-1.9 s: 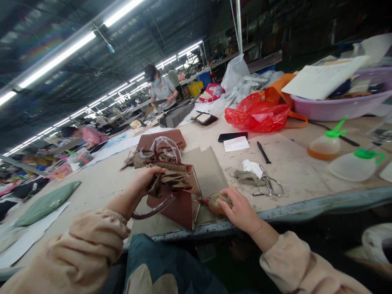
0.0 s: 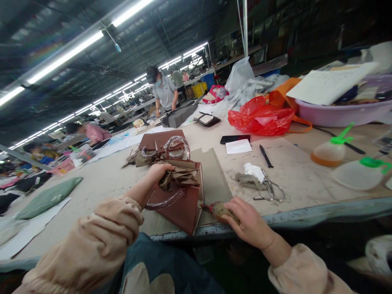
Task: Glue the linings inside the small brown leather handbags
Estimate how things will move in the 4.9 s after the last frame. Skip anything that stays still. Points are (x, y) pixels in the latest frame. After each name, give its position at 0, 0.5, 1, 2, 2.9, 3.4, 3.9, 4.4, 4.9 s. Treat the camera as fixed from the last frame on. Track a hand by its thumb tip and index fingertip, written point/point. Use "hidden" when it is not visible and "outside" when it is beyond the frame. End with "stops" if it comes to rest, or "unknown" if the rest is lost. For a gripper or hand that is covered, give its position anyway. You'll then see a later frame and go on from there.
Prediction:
glue bottle with red nozzle: (224, 212) (229, 197) (227, 201) (228, 194) (226, 196) (229, 185) (227, 193) (229, 184) (227, 184)
right hand: (225, 214)/(223, 210) (233, 196)/(233, 191) (230, 199)/(229, 195) (232, 195)/(231, 189) (229, 195)/(229, 189) (234, 187)/(235, 180) (230, 192)/(229, 187) (233, 184)/(233, 179) (230, 185)/(230, 179)

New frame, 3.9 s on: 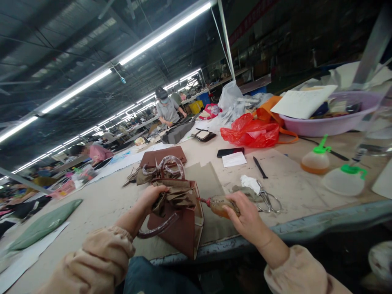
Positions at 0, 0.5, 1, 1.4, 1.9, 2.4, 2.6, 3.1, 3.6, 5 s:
glue bottle with red nozzle: (224, 207) (226, 198) (225, 198) (225, 199) (225, 206) (224, 196) stops
right hand: (227, 206)/(225, 200) (228, 198)/(228, 193) (226, 199)/(225, 193) (226, 198)/(225, 193) (225, 202)/(224, 198) (226, 196)/(226, 190) (229, 194)/(230, 189) (230, 195)/(231, 190) (229, 197)/(229, 191) (227, 198)/(227, 191)

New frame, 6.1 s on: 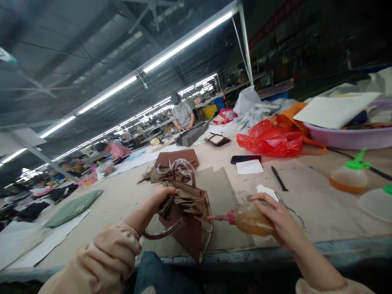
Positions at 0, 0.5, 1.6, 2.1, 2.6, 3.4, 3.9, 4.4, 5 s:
small brown leather handbag: (187, 221) (174, 185) (201, 215) (203, 216) (202, 216) (202, 216) (198, 222) (199, 226) (202, 228)
glue bottle with red nozzle: (253, 219) (288, 210) hidden (314, 202) stops
left hand: (179, 191)/(179, 190) (160, 204)/(164, 203) (191, 251)/(201, 248) (198, 255)/(205, 248) (197, 256)/(206, 251) (213, 259)/(214, 255) outside/(231, 271) (192, 286)/(198, 290) (214, 257)/(218, 263)
right hand: (253, 202)/(251, 200) (291, 200)/(275, 200) unknown

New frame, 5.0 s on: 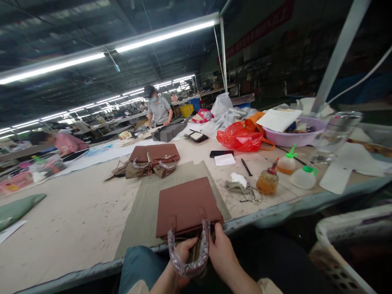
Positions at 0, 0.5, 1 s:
small brown leather handbag: (189, 212) (184, 213) (181, 212)
left hand: (200, 235)/(203, 238) (200, 232)/(204, 230) (196, 232)/(194, 235)

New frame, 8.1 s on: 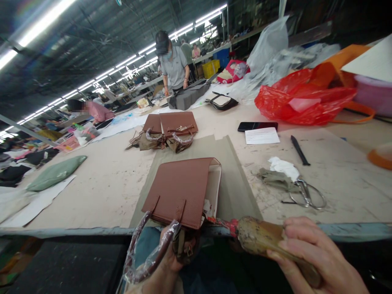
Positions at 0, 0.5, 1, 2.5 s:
glue bottle with red nozzle: (269, 242) (284, 209) (281, 209) (286, 227)
right hand: (278, 250)/(279, 252) (308, 197)/(283, 192) (300, 197)/(287, 193) (290, 226)/(296, 207)

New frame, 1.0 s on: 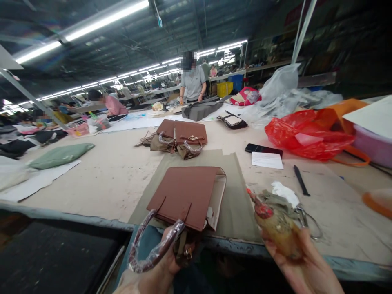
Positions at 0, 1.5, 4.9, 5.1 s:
glue bottle with red nozzle: (280, 232) (285, 247) (274, 252) (276, 253)
right hand: (300, 223)/(287, 217) (290, 247)/(296, 231) (281, 242)/(279, 235) (280, 242)/(277, 235)

